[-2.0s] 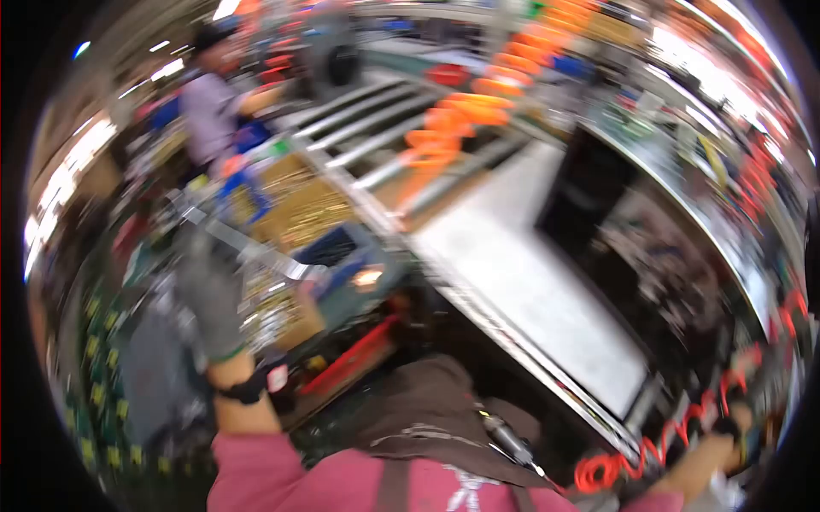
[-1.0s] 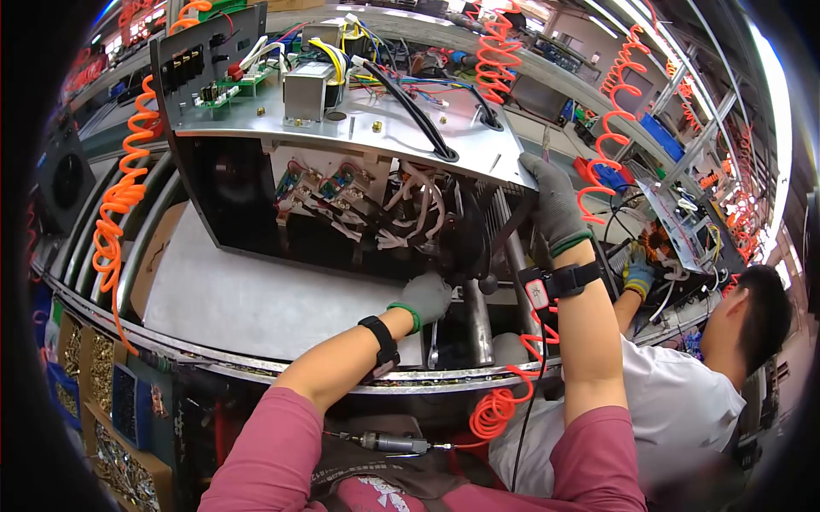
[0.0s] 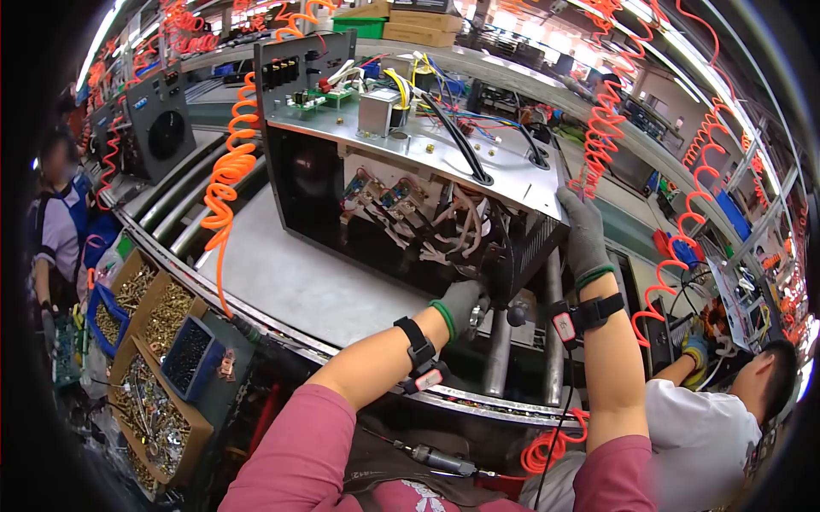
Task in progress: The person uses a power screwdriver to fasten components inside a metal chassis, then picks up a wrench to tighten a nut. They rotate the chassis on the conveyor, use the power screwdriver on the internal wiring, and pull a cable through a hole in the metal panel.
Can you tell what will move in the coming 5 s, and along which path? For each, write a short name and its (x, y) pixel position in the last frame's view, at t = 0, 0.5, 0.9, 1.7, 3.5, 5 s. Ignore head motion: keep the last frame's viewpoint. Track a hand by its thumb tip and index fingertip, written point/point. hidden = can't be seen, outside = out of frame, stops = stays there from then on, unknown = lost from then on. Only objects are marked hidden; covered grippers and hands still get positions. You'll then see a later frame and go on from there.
silver wrench: (477, 317) (480, 318) (493, 318) (376, 344) (153, 436) hidden
metal chassis with vented end panel: (410, 179) (414, 182) (426, 191) (418, 245) (415, 158) (252, 137)
orange coiled air hose: (232, 166) (232, 166) (232, 166) (232, 166) (232, 166) (344, 235)
white pallet board: (340, 284) (340, 284) (340, 284) (340, 284) (340, 284) (177, 222)
left hand: (488, 293)/(486, 298) (489, 291)/(482, 298) (493, 283)/(493, 291) (392, 344)/(402, 321) (253, 99)/(255, 92) (430, 111)/(432, 71)
right hand: (564, 189)/(558, 188) (562, 191)/(554, 193) (559, 190)/(553, 192) (431, 380)/(409, 335) (553, 215)/(554, 191) (354, 185)/(345, 161)

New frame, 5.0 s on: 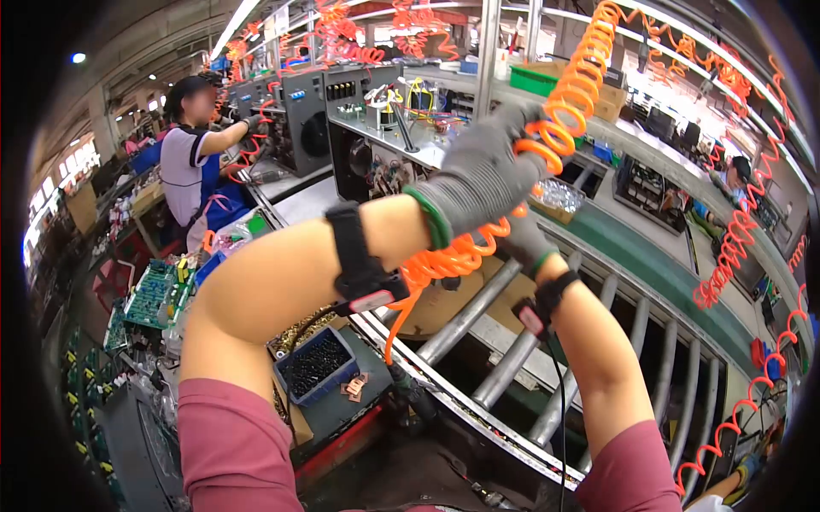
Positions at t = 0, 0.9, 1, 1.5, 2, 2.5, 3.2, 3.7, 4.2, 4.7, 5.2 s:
silver pneumatic screwdriver: (489, 497) (489, 497) (489, 497) (489, 497) (489, 497) (489, 497) (480, 505) (481, 503) (545, 511) (586, 477) (586, 454)
orange coiled air hose: (455, 256) (441, 191) stops
white pallet board: (314, 202) hidden hidden hidden hidden hidden hidden hidden (330, 208) stops
right hand: (476, 214)/(472, 192) (695, 436)/(700, 424) (704, 452)/(712, 446) (710, 439)/(724, 447) (672, 475)/(704, 474) (659, 469)/(686, 460) (548, 493)/(559, 483) outside/(509, 503) outside/(554, 508) (563, 491)/(583, 484) (567, 478)/(579, 468)

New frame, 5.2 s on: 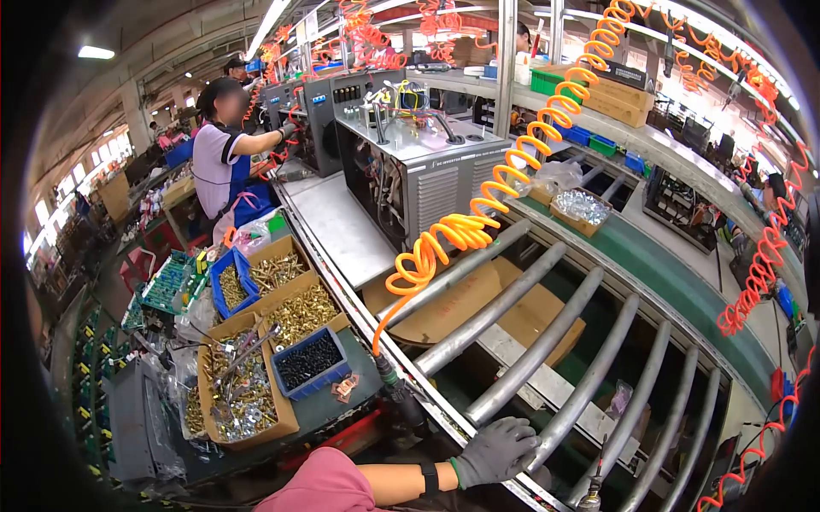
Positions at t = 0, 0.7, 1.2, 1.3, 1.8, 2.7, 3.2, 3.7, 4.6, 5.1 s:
open metal chassis with copper coil: hidden hidden hidden hidden (737, 438) (684, 389) (682, 386) (672, 379) (677, 378) (679, 383)
silver pneumatic screwdriver: (591, 497) (563, 508) outside outside outside (539, 511) outside outside stops
beige pallet board: hidden hidden hidden outside outside (600, 493) (590, 481) (585, 469) (585, 488) (585, 488)
left hand: (533, 452)/(536, 440) (524, 447)/(533, 433) outside/(637, 510) outside/(662, 507) (623, 482)/(639, 468) (571, 380)/(581, 361) (578, 379)/(584, 365) (599, 379)/(610, 365) (604, 396)/(621, 384) (594, 374)/(605, 365)
right hand: outside/(581, 511) outside outside outside outside outside outside unknown

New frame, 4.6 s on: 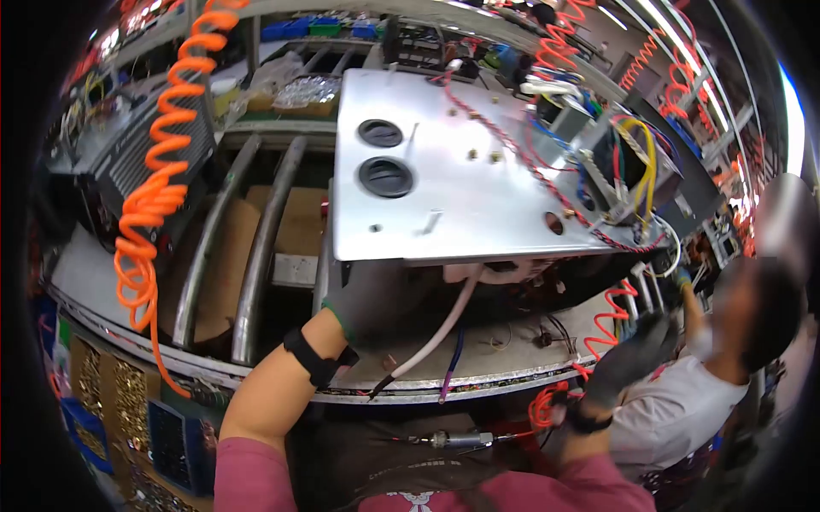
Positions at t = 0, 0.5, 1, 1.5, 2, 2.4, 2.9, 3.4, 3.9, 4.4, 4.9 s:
left hand: (430, 274)/(440, 252) (402, 261)/(407, 243) (419, 268)/(422, 251) (442, 289)/(447, 259) (441, 267)/(447, 249) (427, 253)/(429, 254) (430, 264)/(437, 249) (444, 273)/(455, 253) (441, 283)/(446, 257) (435, 279)/(443, 245) (420, 270)/(427, 241)
right hand: (657, 312)/(654, 297) (451, 293)/(441, 277) (456, 278)/(440, 262) (409, 309)/(430, 275) (422, 299)/(441, 273) (450, 283)/(439, 268) (449, 286)/(428, 285) (462, 304)/(472, 282) (468, 299)/(465, 276) (465, 284)/(469, 252) (460, 273)/(468, 257)

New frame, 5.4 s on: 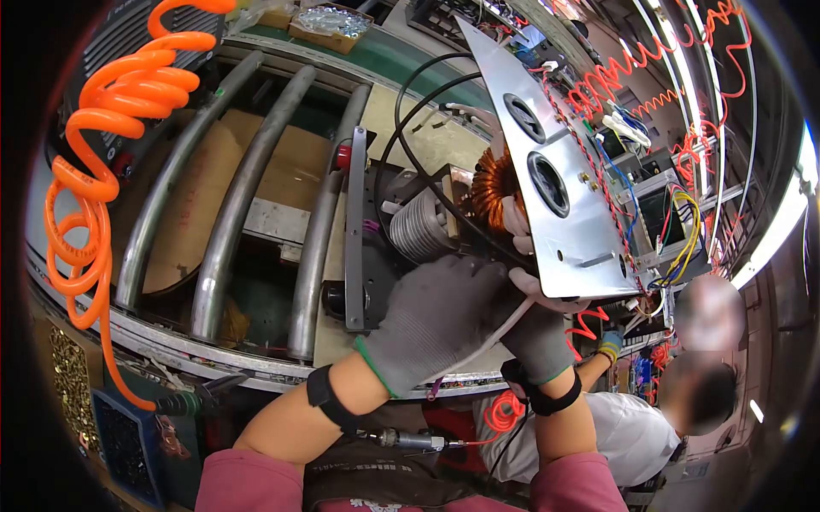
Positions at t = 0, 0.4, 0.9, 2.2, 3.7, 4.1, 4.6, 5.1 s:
left hand: (489, 307)/(488, 279) (503, 295)/(506, 262) (504, 260)/(494, 236) (478, 293)/(484, 281) (481, 298)/(478, 267) (486, 303)/(478, 265) (385, 299)/(376, 260) (368, 299)/(365, 265)
right hand: (494, 280)/(495, 250) (498, 284)/(500, 260) (503, 288)/(495, 258) (494, 300)/(494, 280) (500, 303)/(504, 291) (497, 294)/(499, 285) (495, 289)/(494, 270) (492, 278)/(506, 257)

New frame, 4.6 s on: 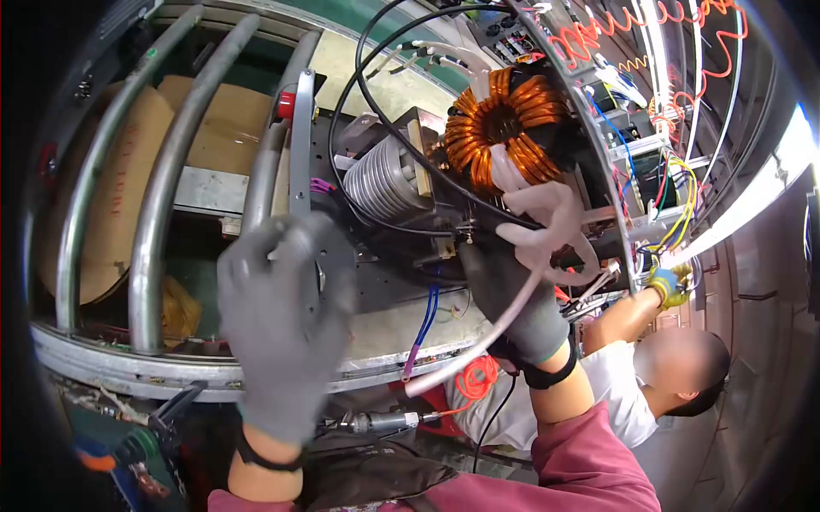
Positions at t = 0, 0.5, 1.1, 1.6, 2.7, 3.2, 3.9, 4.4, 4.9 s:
left hand: (347, 284)/(332, 231) (324, 283)/(316, 238) (441, 252)/(437, 216) (336, 217)/(344, 203) (468, 305)/(459, 256) (472, 306)/(469, 258) (465, 296)/(456, 228) (462, 287)/(462, 229) (361, 363)/(352, 343)
right hand: (478, 255)/(476, 232) (476, 243)/(490, 216) (466, 314)/(494, 261) (414, 294)/(416, 257) (426, 285)/(401, 253) (526, 317)/(501, 292) (509, 253)/(538, 213) (487, 265)/(497, 237) (494, 258)/(493, 250)

